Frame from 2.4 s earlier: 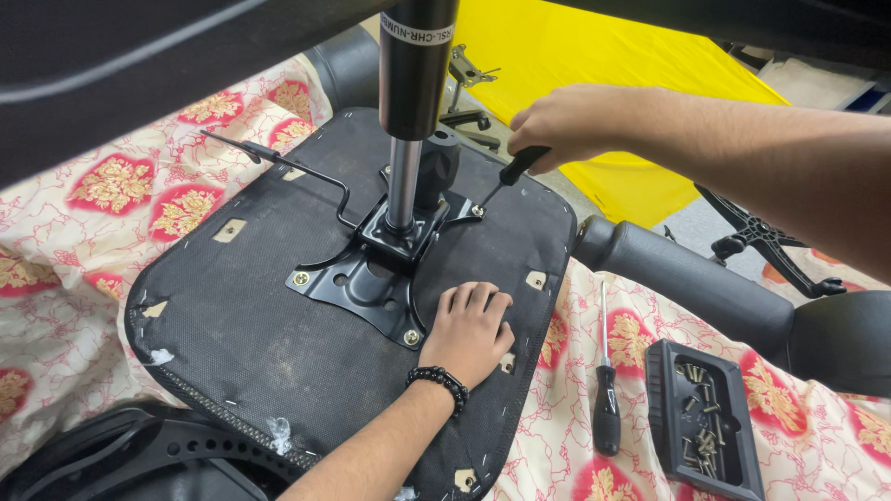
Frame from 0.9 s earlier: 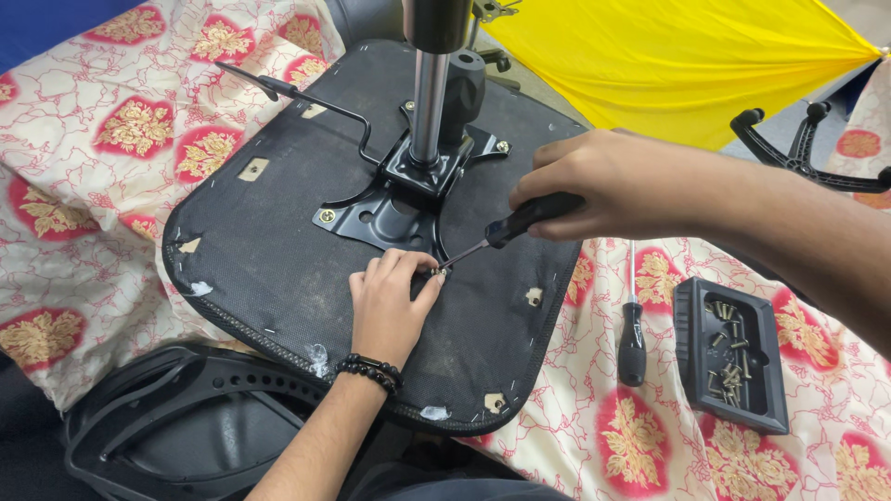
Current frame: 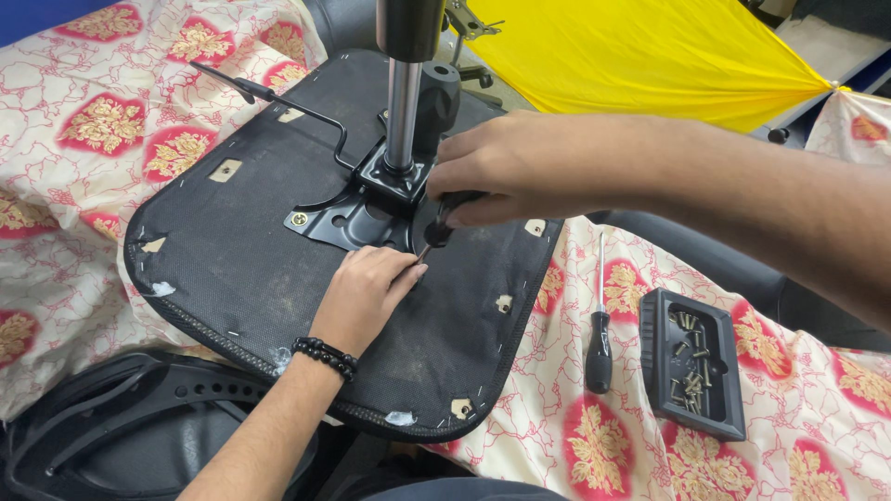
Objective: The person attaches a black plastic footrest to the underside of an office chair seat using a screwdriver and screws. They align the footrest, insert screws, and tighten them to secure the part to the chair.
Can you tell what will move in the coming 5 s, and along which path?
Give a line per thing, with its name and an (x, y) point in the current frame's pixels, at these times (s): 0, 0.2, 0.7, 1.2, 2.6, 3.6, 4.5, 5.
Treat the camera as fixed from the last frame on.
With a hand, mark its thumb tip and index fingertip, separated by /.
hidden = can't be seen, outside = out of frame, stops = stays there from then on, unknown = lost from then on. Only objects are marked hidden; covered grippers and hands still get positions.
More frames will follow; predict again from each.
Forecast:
black office chair seat with gas lift: (348, 244) (348, 244) (348, 244) (348, 244) (348, 244) (362, 237) (349, 238) (393, 250)
long black-handled screwdriver: (440, 231) (440, 232) (444, 228) (440, 225) (598, 332) (605, 339) stops
left hand: (423, 271)/(415, 262) (431, 265)/(419, 254) (438, 260)/(414, 260) (433, 260)/(414, 257) (465, 374)/(481, 348) (242, 334)/(276, 334) (236, 328)/(254, 326) (251, 324)/(268, 320)
right hand: (466, 233)/(454, 202) (430, 209)/(451, 194) (485, 229)/(470, 185) (444, 220)/(462, 181) (565, 353)/(603, 343) (483, 407)/(492, 403) (563, 270)/(567, 273) (568, 189)/(576, 196)

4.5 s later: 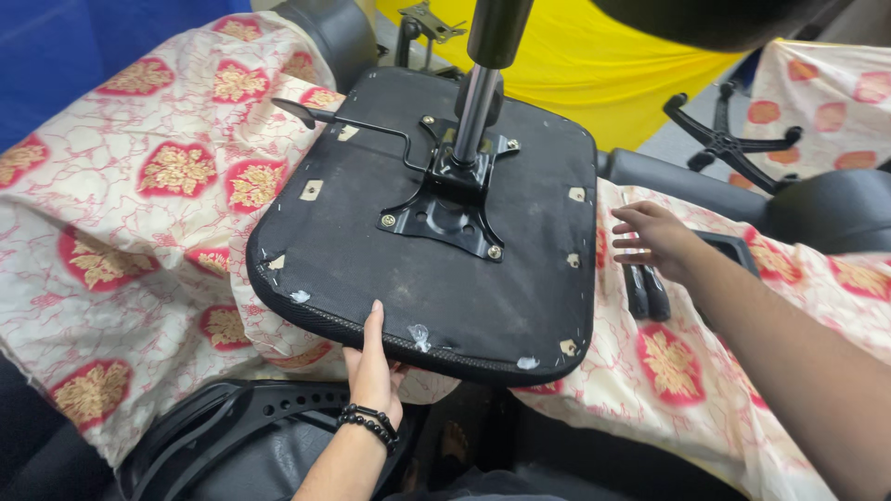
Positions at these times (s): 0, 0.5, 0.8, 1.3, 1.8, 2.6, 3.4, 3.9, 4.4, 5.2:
black office chair seat with gas lift: (434, 223) (453, 235) (452, 238) (450, 240) (455, 232) (479, 245) (458, 245) (459, 242) (466, 231) (461, 222)
left hand: (376, 309)/(372, 314) (384, 303)/(381, 307) (376, 302)/(366, 317) (371, 299)/(363, 307) (354, 293)/(340, 299) (295, 248)/(298, 250) (293, 176)/(301, 178) (310, 179)/(302, 199) (268, 316)/(290, 305) (445, 315)/(451, 313)
right hand: (618, 212)/(618, 217) (589, 152)/(595, 159) (580, 144)/(581, 154) (570, 147)/(571, 159) (593, 145)/(595, 148) (688, 229)/(693, 230) (670, 325)/(674, 327) (645, 326)/(650, 324) (640, 309)/(629, 312) (641, 304)/(627, 301)

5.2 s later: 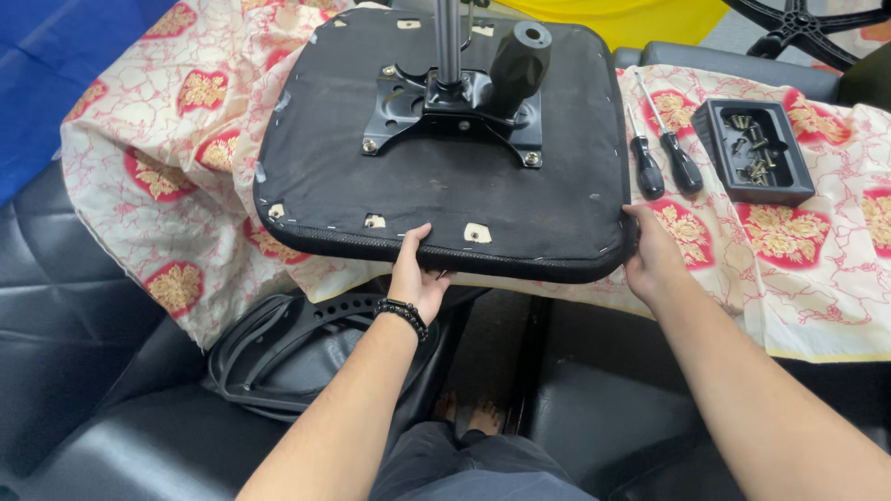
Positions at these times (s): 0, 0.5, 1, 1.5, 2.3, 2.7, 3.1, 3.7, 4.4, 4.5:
black office chair seat with gas lift: (445, 142) (466, 131) stops
black plastic footrest with lattice bracket: (320, 348) (316, 345) (309, 362) (282, 364) (270, 345) (354, 316) (406, 299) (382, 225) (348, 214) (344, 212)
left hand: (425, 225)/(438, 229) (343, 357)/(337, 357) (320, 420)/(325, 403) (304, 427)/(304, 407) (329, 317)/(319, 296) (372, 292)/(365, 275) (260, 291)/(295, 313) (301, 211)/(340, 226) (322, 206)/(320, 238) (325, 208)/(318, 238)
right hand: (632, 207)/(620, 207) (592, 305)/(591, 296) (437, 310)/(436, 309) (377, 376)/(382, 377) (388, 367)/(383, 287) (449, 326)/(452, 272) (501, 311)/(500, 255) (462, 257)/(475, 205) (460, 243)/(477, 188) (460, 243)/(476, 191)

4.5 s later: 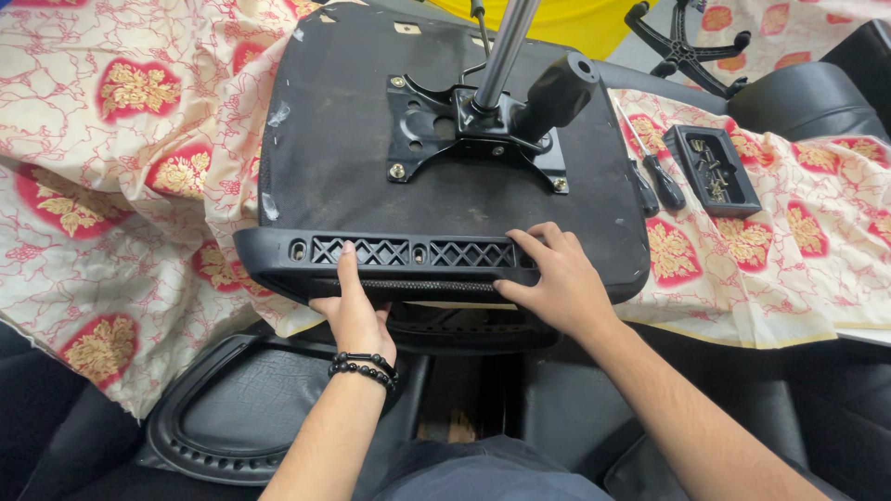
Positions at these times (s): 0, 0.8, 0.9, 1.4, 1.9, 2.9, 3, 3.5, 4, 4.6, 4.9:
black plastic footrest with lattice bracket: (406, 270) (405, 273) (407, 273) (420, 268) (437, 267) (414, 271) (415, 271) (416, 271) (409, 272) (408, 268) (400, 271)
black plastic screw tray: (713, 170) (713, 170) (713, 170) (713, 170) (713, 170) (713, 170) (713, 170) (713, 170) (713, 170) (696, 177) (701, 182)
left hand: (349, 252)/(319, 277) (344, 252)/(321, 268) (345, 252)/(324, 268) (348, 243)/(331, 260) (386, 236)/(351, 276) (389, 231)/(370, 252) (390, 229)/(372, 251) (393, 227)/(374, 247) (396, 227)/(354, 279) (395, 222)/(354, 277) (389, 225)/(340, 291)
right hand: (502, 287)/(514, 234) (506, 302)/(529, 231) (509, 305)/(534, 229) (519, 296)/(544, 226) (527, 295)/(546, 235) (701, 192)/(694, 188) (702, 196)/(697, 190) (675, 203)/(665, 194) (666, 192)/(662, 180) (658, 194)/(654, 178) (657, 208)/(664, 195)

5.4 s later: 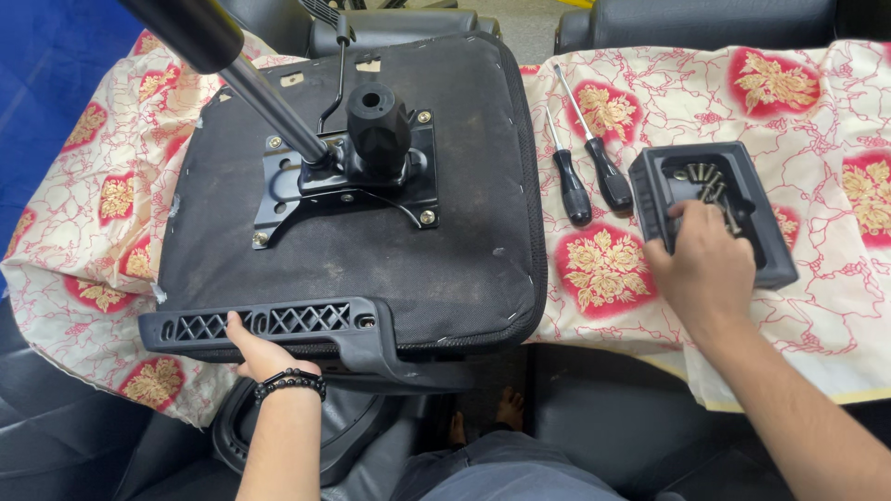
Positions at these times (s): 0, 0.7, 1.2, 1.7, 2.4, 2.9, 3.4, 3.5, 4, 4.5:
small metal screw: hidden hidden hidden (722, 247) (716, 205) (553, 251) (374, 302) (368, 310) (357, 313) (356, 314)
left hand: (230, 311)/(242, 365) (234, 310)/(243, 362) (229, 311)/(238, 362) (231, 312)/(239, 364) (233, 312)/(241, 367) (233, 307)/(255, 343) (226, 305)/(242, 343) (227, 308)/(242, 342) (219, 312)/(242, 346) (222, 309)/(248, 350)
right hand: (657, 237)/(677, 213) (784, 211)/(762, 208) (717, 261)/(699, 249) (734, 254)/(722, 243) (724, 210)/(721, 201) (580, 228)/(573, 217) (350, 322)/(356, 307) (342, 330)/(347, 313) (332, 333)/(327, 316) (325, 339)/(321, 324)

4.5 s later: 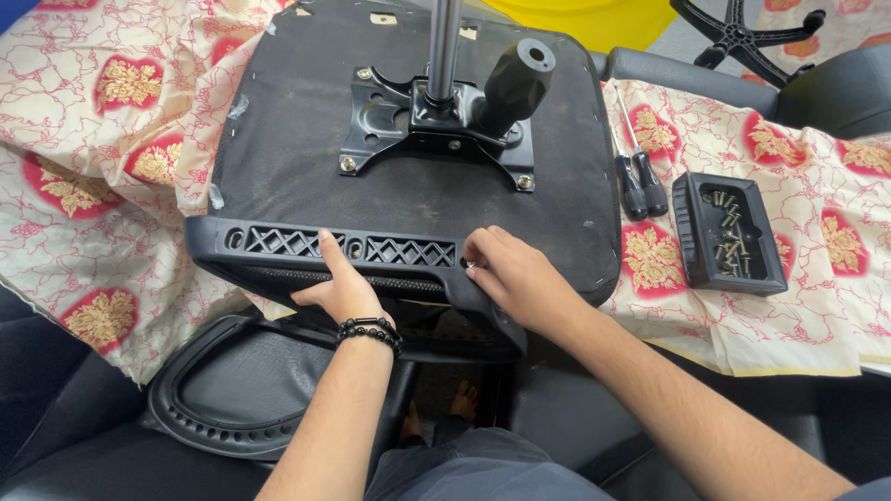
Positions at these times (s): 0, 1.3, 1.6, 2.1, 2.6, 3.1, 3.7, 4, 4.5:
long black-handled screwdriver: (642, 161) (642, 161) (642, 161) (642, 161) (642, 161) (636, 173) (689, 162) (662, 178) (628, 168)
left hand: (323, 233)/(298, 291) (320, 237)/(299, 297) (320, 235)/(298, 298) (319, 236)/(298, 297) (314, 234)/(290, 297) (319, 241)/(296, 291) (330, 237)/(305, 293) (310, 237)/(287, 284) (330, 220)/(311, 205)
right hand: (470, 273)/(474, 257) (464, 272)/(469, 254) (465, 268)/(476, 257) (464, 268)/(475, 256) (503, 232)/(526, 248) (634, 202)/(652, 185) (708, 180)/(703, 169) (720, 202)/(707, 179) (721, 132)/(720, 103)

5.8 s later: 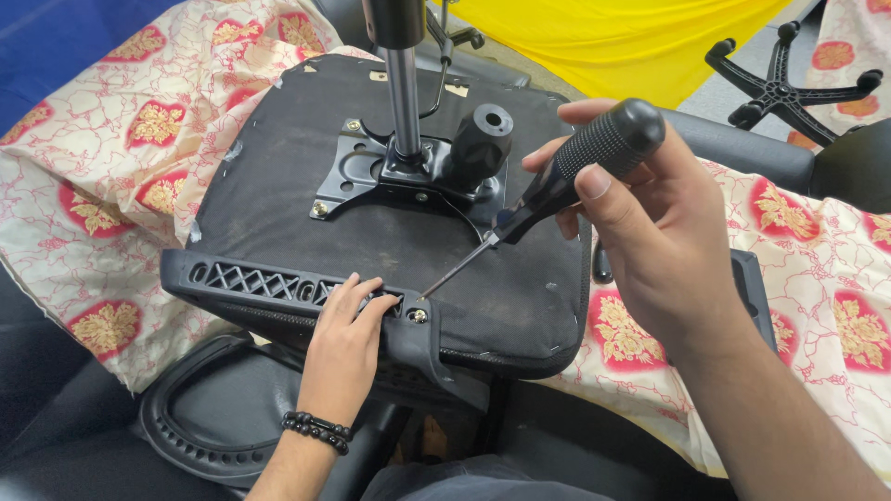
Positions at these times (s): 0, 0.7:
long black-handled screwdriver: (522, 220) (488, 214)
left hand: (377, 320)/(389, 299) (420, 320)/(411, 297)
right hand: (586, 174)/(569, 117) (531, 191)/(519, 120)

